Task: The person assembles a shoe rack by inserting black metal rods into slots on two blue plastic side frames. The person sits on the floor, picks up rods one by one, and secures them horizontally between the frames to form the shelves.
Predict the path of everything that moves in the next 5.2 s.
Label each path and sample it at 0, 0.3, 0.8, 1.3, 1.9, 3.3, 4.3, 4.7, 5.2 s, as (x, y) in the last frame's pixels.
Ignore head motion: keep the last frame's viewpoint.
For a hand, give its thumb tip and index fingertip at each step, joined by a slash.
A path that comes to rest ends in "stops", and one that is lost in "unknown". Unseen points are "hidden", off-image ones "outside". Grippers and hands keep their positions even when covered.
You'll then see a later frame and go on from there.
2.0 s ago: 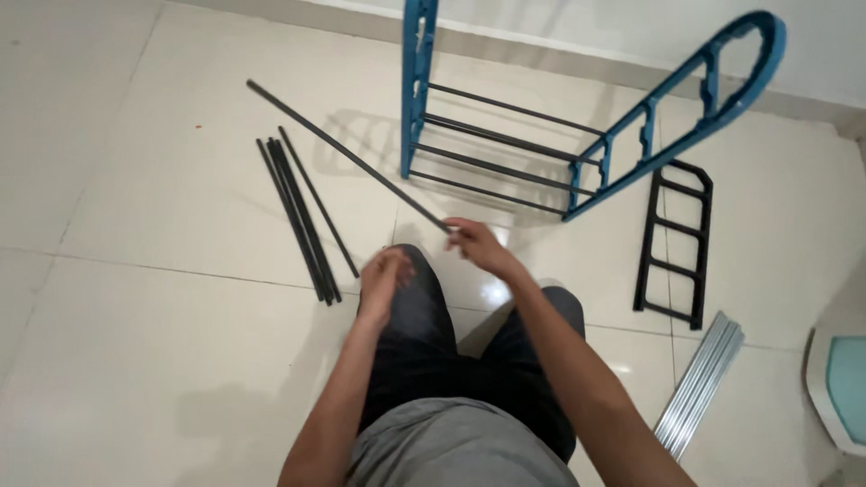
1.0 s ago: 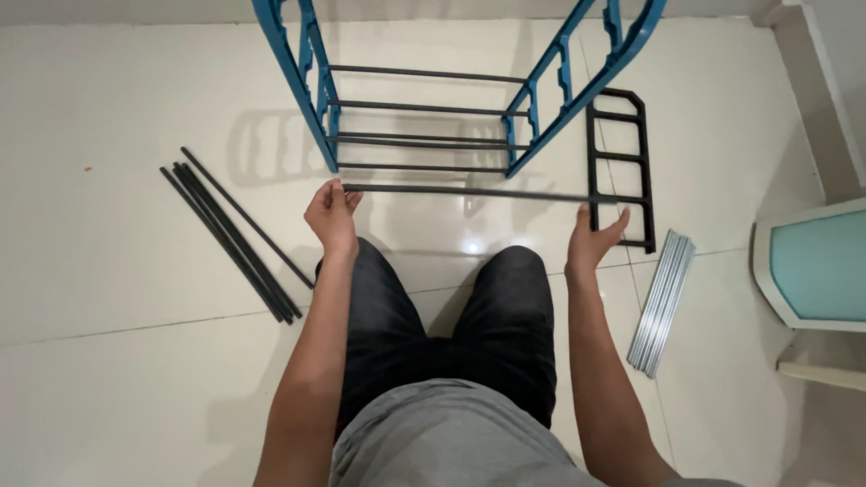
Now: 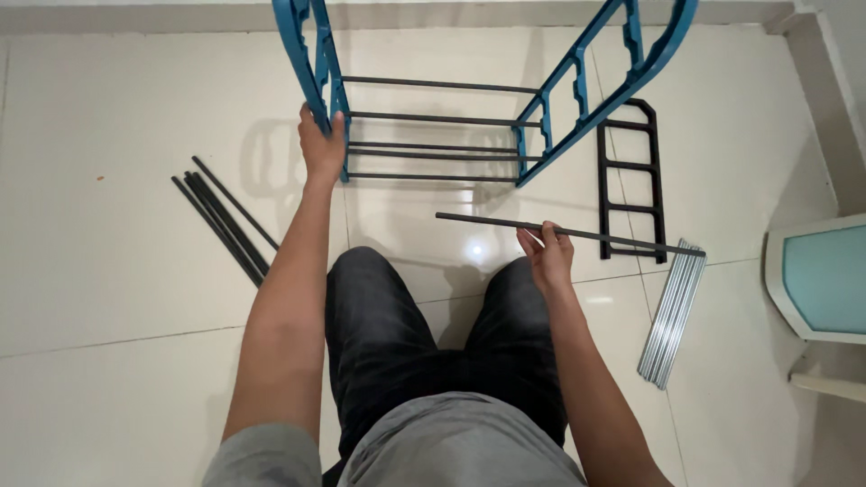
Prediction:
blue shoe rack with black rods: (440, 124) (459, 126) (485, 152) (493, 153) (494, 150) (507, 174) (504, 164) (500, 179) (512, 180)
black metal rod: (568, 233) (548, 214) (526, 187) (532, 179) (531, 172) (518, 183) (511, 163) (513, 188) (504, 195)
left hand: (334, 117)/(306, 103) (362, 148)/(337, 130) (372, 175)/(368, 156) (367, 174)/(375, 156) (374, 175)/(379, 160) (400, 174)/(409, 159) (395, 146)/(403, 128) (398, 170)/(376, 176) (608, 252)/(604, 249)
right hand: (549, 224)/(542, 223) (526, 205)/(521, 204) (496, 177)/(491, 179) (500, 170)/(494, 171) (495, 163)/(491, 166) (633, 196)/(690, 187) (645, 188)/(662, 182) (642, 229)/(652, 224) (634, 252)/(643, 253)

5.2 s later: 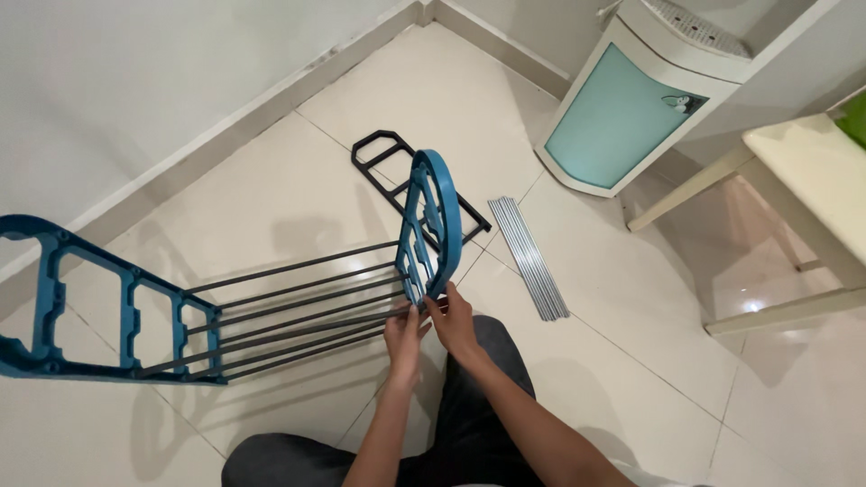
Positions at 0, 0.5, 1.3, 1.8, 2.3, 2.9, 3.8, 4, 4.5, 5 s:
blue shoe rack with black rods: (298, 308) (294, 311) (294, 314) (287, 321) (284, 324) (284, 327) (273, 321) (266, 323) stops
black metal rod: (291, 335) (281, 338) (272, 347) (265, 355) (263, 359) (264, 357) (264, 343) stops
left hand: (414, 308)/(413, 303) (402, 308)/(401, 306) (428, 315)/(403, 314) (419, 316)/(394, 314) (417, 312)/(394, 311) (357, 317)/(362, 319) (147, 366)/(140, 367) (146, 368)/(161, 374) (147, 367)/(156, 373) (146, 381)/(150, 377)
right hand: (426, 298)/(434, 291) (426, 303)/(428, 288) (431, 305)/(423, 296) (428, 310)/(421, 300) (429, 310)/(421, 294) (425, 311)/(415, 294) (407, 275)/(424, 254) (402, 266)/(403, 263) (398, 270)/(400, 277) (406, 276)/(404, 275)

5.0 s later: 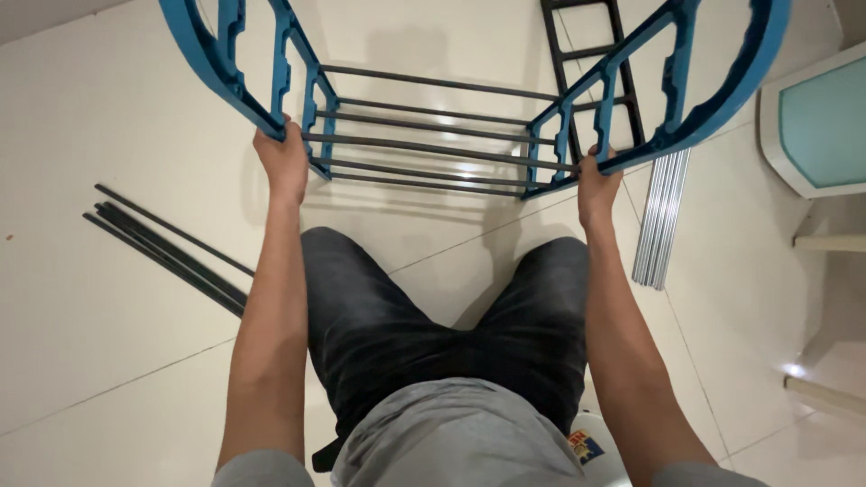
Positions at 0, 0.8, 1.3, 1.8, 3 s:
blue shoe rack with black rods: (436, 127) (431, 136) (435, 129) (345, 241) (345, 241)
black metal rod: (440, 150) (435, 153) (451, 130) (327, 281) (327, 281)
black metal rod: (180, 233) (180, 233) (180, 233) (181, 254) (181, 229)
left hand: (291, 124)/(294, 122) (296, 124)/(284, 123) (286, 224)/(275, 219) (293, 311)/(287, 314) (351, 289)/(352, 288)
right hand: (587, 159)/(587, 155) (583, 147)/(586, 143) (513, 172)/(552, 175) (321, 318)/(313, 310) (276, 380)/(280, 372)

